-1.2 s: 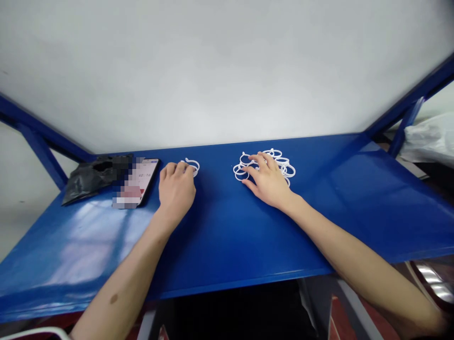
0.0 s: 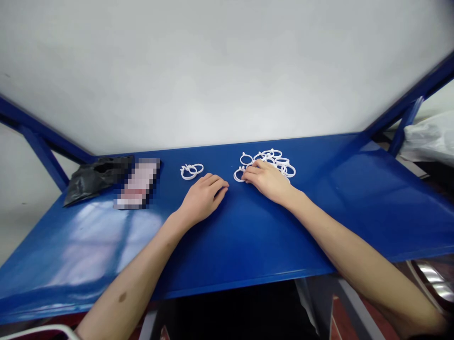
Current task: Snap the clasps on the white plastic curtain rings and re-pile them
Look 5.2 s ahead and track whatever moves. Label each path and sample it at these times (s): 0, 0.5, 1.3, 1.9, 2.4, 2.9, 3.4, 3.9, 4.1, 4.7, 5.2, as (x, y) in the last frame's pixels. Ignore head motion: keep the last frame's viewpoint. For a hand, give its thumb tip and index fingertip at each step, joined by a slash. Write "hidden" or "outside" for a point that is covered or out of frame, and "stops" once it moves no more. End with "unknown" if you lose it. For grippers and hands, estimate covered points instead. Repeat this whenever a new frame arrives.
white plastic curtain ring: (240, 176) (231, 185) (199, 166) (198, 171) (198, 171) (198, 171) (198, 171) (198, 171) (198, 171) hidden hidden
white plastic curtain ring: hidden hidden hidden (237, 181) (228, 184) (234, 180) (240, 188) (234, 187) (235, 187) (225, 174) (197, 173)
white plastic curtain ring: hidden hidden hidden hidden (249, 186) (244, 190) (241, 190) (235, 189) (235, 189) (227, 176) (212, 180)
left hand: (226, 188)/(229, 188) (230, 192)/(225, 195) (199, 172)/(204, 171) (228, 189)/(230, 182) (229, 190)/(227, 192) (234, 190)/(237, 189) (242, 199)/(244, 199) (237, 194)/(235, 196) (235, 193)/(229, 196) (225, 182)/(225, 183) (207, 173)/(200, 177)
right hand: (245, 178)/(245, 182) (237, 191)/(235, 195) (252, 175)/(252, 164) (239, 185)/(239, 186) (254, 190)/(256, 190) (245, 176)/(248, 178) (244, 182)/(243, 185) (236, 192)/(237, 192) (236, 192)/(238, 195) (239, 184)/(233, 181) (263, 180)/(262, 176)

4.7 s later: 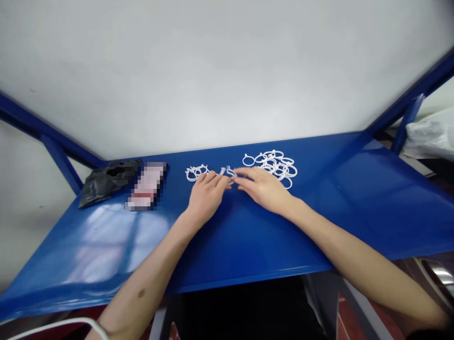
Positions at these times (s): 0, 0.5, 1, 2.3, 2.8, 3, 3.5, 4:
white plastic curtain ring: (228, 176) (201, 175) (203, 180) (203, 180) (203, 180) hidden hidden hidden
white plastic curtain ring: (229, 178) (215, 182) (200, 187) (200, 187) (200, 187) hidden hidden hidden
bunch of white curtain rings: hidden (261, 175) (254, 175) (239, 186) (236, 180) (220, 173) (217, 177) (217, 176)
white plastic curtain ring: hidden (282, 196) (282, 196) (282, 196) (282, 196) (282, 196) (280, 196) (253, 190)
left hand: (228, 183)/(228, 185) (211, 175)/(204, 179) (234, 190)/(232, 190) (237, 193)/(238, 203) (234, 191)/(236, 196) (216, 182)/(224, 181) (216, 185)/(216, 183) (212, 184)/(221, 179)
right hand: (241, 185)/(235, 183) (265, 181)/(264, 177) (258, 181)/(258, 181) (250, 190)/(248, 197) (245, 192)/(239, 190) (262, 181)/(257, 176) (278, 188)/(276, 188) (255, 184)/(247, 184)

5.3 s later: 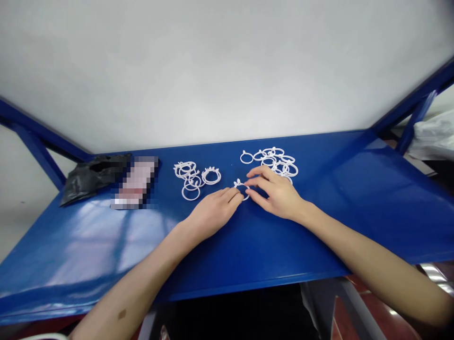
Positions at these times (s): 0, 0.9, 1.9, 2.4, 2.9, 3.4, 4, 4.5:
bunch of white curtain rings: hidden hidden hidden (263, 167) (260, 167) (260, 166) (244, 195) (241, 195)
left hand: (239, 201)/(239, 203) (240, 196)/(233, 203) (205, 177)/(196, 175) (211, 181)/(206, 179) (205, 177)/(206, 178) (211, 178)/(209, 171) (243, 204)/(238, 205) (238, 199)/(234, 205)
right hand: (248, 192)/(245, 185) (246, 194)/(247, 198) (264, 171)/(263, 159) (261, 173)/(260, 165) (262, 172)/(257, 165) (258, 174)/(260, 173) (242, 206)/(249, 203) (242, 204)/(245, 205)

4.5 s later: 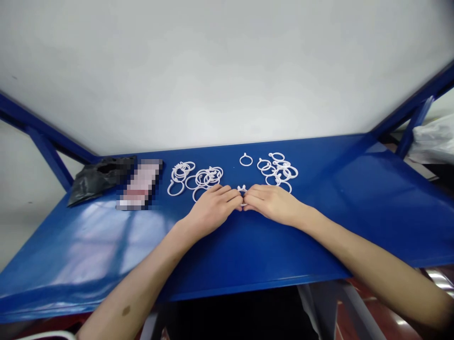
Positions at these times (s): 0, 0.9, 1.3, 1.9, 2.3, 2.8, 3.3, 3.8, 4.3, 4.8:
bunch of white curtain rings: (242, 196) (210, 175) (212, 175) (212, 175) (212, 175) hidden hidden hidden hidden hidden
white plastic curtain ring: (245, 161) (245, 161) (245, 161) (245, 161) (245, 161) (246, 163) (236, 188) (235, 182) hidden hidden
white plastic curtain ring: hidden hidden hidden (269, 170) (264, 169) (246, 161) (235, 186) (233, 180) hidden hidden
left hand: (239, 201)/(235, 207) (219, 184)/(219, 178) (226, 187)/(225, 181) (226, 188)/(224, 183) (226, 188)/(225, 184) (227, 188)/(225, 182) (239, 192)/(236, 199) (234, 191)/(234, 194) (208, 178)/(210, 179) (202, 177)/(199, 177)
right hand: (243, 206)/(247, 207) (268, 175)/(265, 170) (267, 173)/(270, 173) (269, 171)/(270, 173) (263, 174)/(263, 175) (247, 166)/(247, 169) (244, 194)/(246, 200) (241, 195)/(237, 190) (281, 169)/(279, 164) (260, 179)/(258, 179)

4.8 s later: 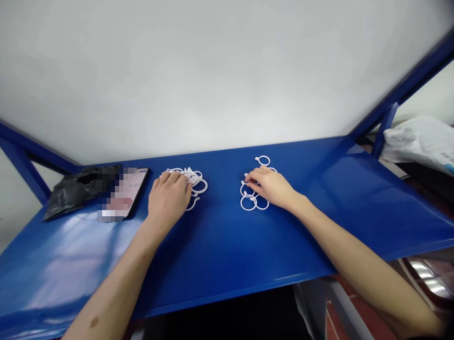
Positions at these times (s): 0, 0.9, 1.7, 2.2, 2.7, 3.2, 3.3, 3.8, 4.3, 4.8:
white plastic curtain ring: (248, 202) (246, 200) (219, 185) (222, 188) (231, 200) (228, 200) (228, 200) (227, 200) (212, 183) hidden
white plastic curtain ring: hidden (245, 191) (244, 188) (243, 192) (234, 201) (230, 201) (230, 201) (228, 201) (212, 184) hidden
left hand: (191, 183)/(188, 183) (245, 214)/(245, 208) (219, 193)/(221, 192) (218, 197)/(226, 194) (228, 208)/(231, 211) (218, 206)/(229, 212) (218, 207)/(228, 212) (220, 202)/(220, 212) (207, 190)/(211, 195) (199, 183)/(196, 178)
right hand: (249, 183)/(247, 183) (249, 184)/(248, 183) (238, 194)/(246, 192) (244, 201)/(245, 193) (233, 212)/(233, 201) (233, 208)/(227, 200) (232, 207)/(232, 206) (230, 207)/(234, 209) (256, 170)/(250, 164) (266, 189)/(266, 187)

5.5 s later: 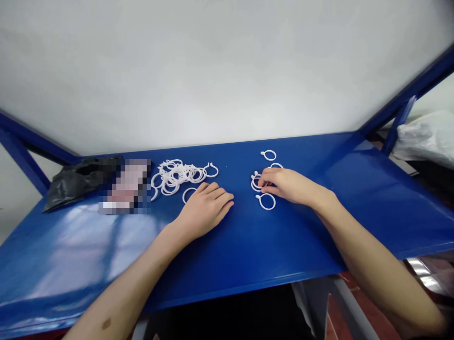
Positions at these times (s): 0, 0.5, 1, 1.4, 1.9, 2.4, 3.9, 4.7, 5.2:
white plastic curtain ring: (260, 180) (258, 177) (262, 195) (262, 198) (242, 197) (233, 194) (217, 182) (213, 180) (213, 180)
white plastic curtain ring: (259, 184) (257, 180) (261, 198) (261, 202) (241, 199) (232, 196) (217, 184) (213, 182) (213, 182)
white plastic curtain ring: (267, 201) (267, 201) (264, 203) (262, 204) (242, 200) (234, 198) (217, 186) (213, 184) (213, 184)
white plastic curtain ring: (276, 169) (276, 169) (276, 169) (276, 169) (276, 169) (276, 169) (276, 169) (238, 197) (230, 194)
white plastic curtain ring: (270, 155) (270, 155) (270, 155) (270, 155) (270, 155) (270, 155) (275, 151) (240, 195) (231, 192)
left hand: (232, 202)/(232, 199) (232, 202)/(232, 199) (232, 203)/(232, 200) (233, 203)/(233, 199) (242, 211)/(240, 208) (234, 204)/(230, 212) (216, 190)/(215, 192) (235, 206)/(235, 210) (229, 199)/(225, 208)
right hand: (263, 188)/(259, 190) (264, 185)/(262, 188) (267, 205)/(266, 210) (274, 207)/(272, 212) (246, 207)/(246, 208) (237, 206)/(240, 205) (277, 149)/(277, 149) (242, 191)/(243, 194) (232, 200)/(238, 203)

